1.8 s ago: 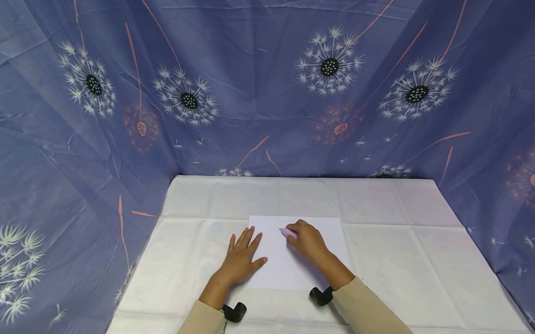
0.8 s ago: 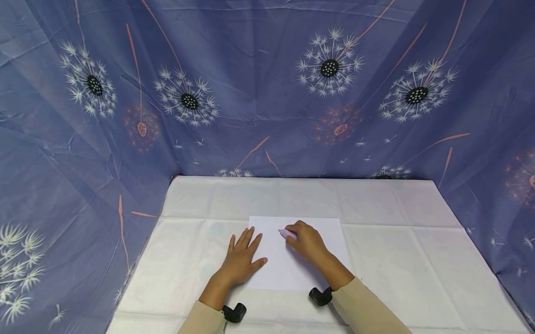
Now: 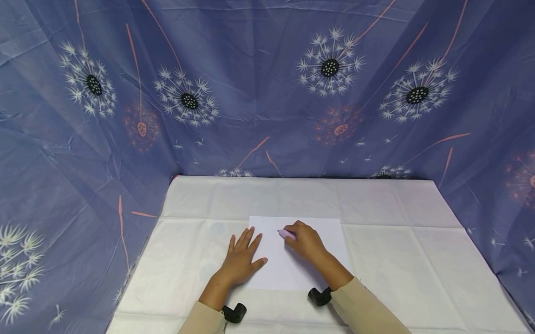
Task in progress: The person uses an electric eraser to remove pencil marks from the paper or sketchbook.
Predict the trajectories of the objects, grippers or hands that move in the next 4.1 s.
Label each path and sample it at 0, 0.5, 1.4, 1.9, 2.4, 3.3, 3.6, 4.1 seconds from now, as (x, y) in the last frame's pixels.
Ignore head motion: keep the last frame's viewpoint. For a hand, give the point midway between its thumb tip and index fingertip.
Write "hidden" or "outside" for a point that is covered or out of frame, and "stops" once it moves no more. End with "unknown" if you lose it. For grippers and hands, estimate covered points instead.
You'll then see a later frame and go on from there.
lilac electric eraser: (287, 235) (287, 233) (289, 234) (290, 233) (300, 228) (329, 227) (334, 230) hidden
white sheet of paper: (296, 252) (296, 252) (296, 252) (296, 252) (296, 252) (285, 253) stops
right hand: (290, 235) (290, 234) (291, 235) (292, 234) (303, 228) (331, 225) (341, 229) unknown

